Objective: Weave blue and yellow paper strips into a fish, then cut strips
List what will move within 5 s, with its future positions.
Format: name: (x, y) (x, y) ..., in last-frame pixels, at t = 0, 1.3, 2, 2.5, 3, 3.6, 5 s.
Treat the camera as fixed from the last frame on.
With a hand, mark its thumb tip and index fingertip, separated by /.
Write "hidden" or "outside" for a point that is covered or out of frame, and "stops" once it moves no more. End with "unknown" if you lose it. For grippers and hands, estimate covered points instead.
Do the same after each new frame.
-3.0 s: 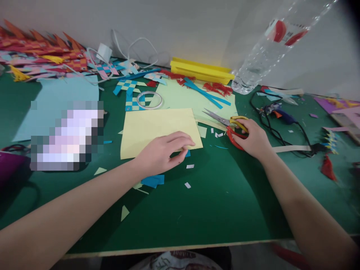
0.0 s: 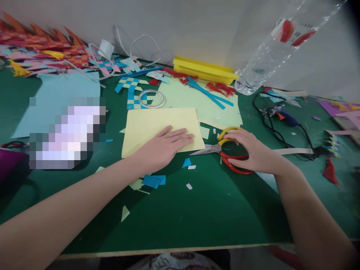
scissors with red and yellow handles: (222, 149) (219, 151) (217, 153) (215, 154) (211, 154) (208, 155) (222, 152)
folded pale yellow paper sheet: (163, 130) (162, 131) (163, 131) (163, 131) (163, 131) (163, 131) (174, 130)
left hand: (172, 146)/(194, 141) (169, 146)/(193, 141) (171, 146)/(193, 140) (170, 146)/(193, 140) (171, 147)/(193, 141) (171, 147)/(193, 141) (182, 146)/(203, 141)
right hand: (228, 161)/(223, 140) (226, 162)/(221, 145) (225, 165)/(218, 147) (222, 166)/(216, 147) (218, 165)/(213, 147) (213, 166)/(211, 147) (229, 165)/(224, 147)

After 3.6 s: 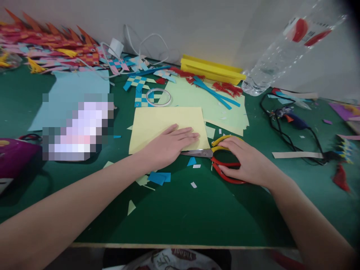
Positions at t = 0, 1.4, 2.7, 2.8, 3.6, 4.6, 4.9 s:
scissors with red and yellow handles: (213, 154) (228, 153) (222, 151) (222, 151) (220, 154) (215, 157) (218, 160)
folded pale yellow paper sheet: (169, 129) (180, 129) (183, 129) stops
left hand: (176, 146)/(198, 141) (187, 145)/(208, 140) (184, 134)/(198, 132) stops
right hand: (218, 166)/(216, 147) (234, 165)/(230, 147) (229, 163)/(224, 146) (229, 163)/(224, 145) (227, 165)/(222, 149) (221, 168)/(217, 152) (226, 171)/(219, 156)

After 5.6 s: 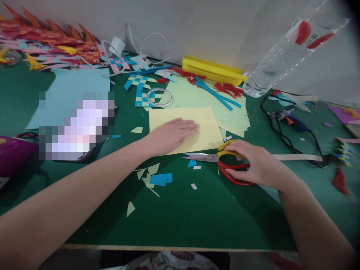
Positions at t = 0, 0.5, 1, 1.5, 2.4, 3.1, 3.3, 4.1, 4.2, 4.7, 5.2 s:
scissors with red and yellow handles: (219, 159) (220, 159) (220, 159) (219, 159) (218, 158) (209, 156) (209, 157) (204, 160) (203, 160) (199, 161) (193, 162)
right hand: (227, 171)/(222, 154) (227, 171)/(223, 153) (227, 170)/(223, 153) (227, 170)/(222, 153) (226, 170)/(222, 153) (216, 166)/(213, 149) (216, 168)/(213, 152) (211, 170)/(208, 153) (210, 170)/(207, 152) (206, 171)/(204, 153) (200, 174)/(199, 156)

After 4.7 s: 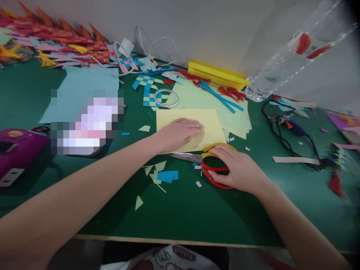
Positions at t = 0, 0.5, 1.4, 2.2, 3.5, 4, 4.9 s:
scissors with red and yellow handles: (203, 160) (197, 161) (194, 162) (194, 167) (238, 129) stops
folded pale yellow paper sheet: (190, 130) (191, 130) (190, 131) (190, 131) (192, 131) (192, 131) (185, 139)
left hand: (194, 134)/(205, 132) (194, 134)/(204, 132) (195, 134)/(204, 132) (195, 135)/(204, 132) (194, 131)/(198, 133) (196, 143)/(201, 140) (198, 157)/(195, 150)
right hand: (210, 170)/(208, 153) (204, 172)/(203, 155) (201, 174)/(200, 156) (202, 178)/(199, 160) (237, 139)/(244, 129) (240, 137)/(246, 130) (207, 137)/(206, 126)

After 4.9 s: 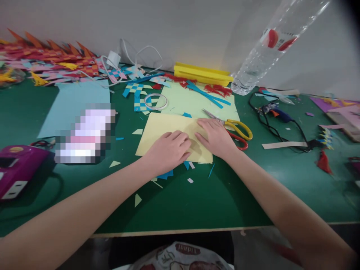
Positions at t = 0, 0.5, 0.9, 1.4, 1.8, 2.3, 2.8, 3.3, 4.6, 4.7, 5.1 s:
left hand: (190, 152)/(187, 146) (187, 151)/(191, 142) (190, 159)/(194, 142) (189, 157)/(193, 145) (189, 156)/(194, 142) (189, 155)/(194, 141) (189, 155)/(193, 142) stops
right hand: (197, 133)/(195, 123) (200, 134)/(198, 121) (199, 132)/(200, 119) (198, 132)/(198, 119) (198, 131)/(200, 118) (199, 131)/(202, 118) (200, 131)/(201, 118) (200, 132)/(201, 119) (200, 133)/(199, 123) (200, 133)/(199, 123) (202, 139)/(200, 129)

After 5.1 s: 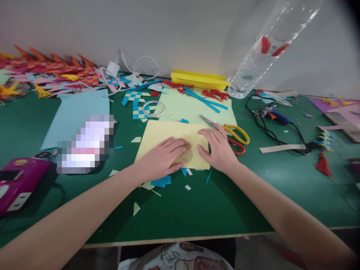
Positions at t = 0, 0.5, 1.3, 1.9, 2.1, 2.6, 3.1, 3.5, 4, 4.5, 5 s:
left hand: (185, 164)/(190, 150) (185, 165)/(191, 150) (186, 166)/(193, 151) (185, 168)/(192, 150) (186, 168)/(192, 150) (186, 164)/(191, 154) (186, 160)/(191, 154) (186, 160)/(191, 154) (186, 167)/(191, 153) (185, 162)/(192, 150) (179, 156)/(189, 149)
right hand: (200, 145)/(197, 136) (199, 171)/(192, 157) (200, 171)/(192, 154) (201, 166)/(194, 157) (202, 167)/(194, 157) (202, 173)/(193, 155) (206, 156)/(197, 147) (206, 155)/(197, 149) (210, 153)/(197, 150) (212, 150)/(200, 148) (213, 145)/(214, 127)

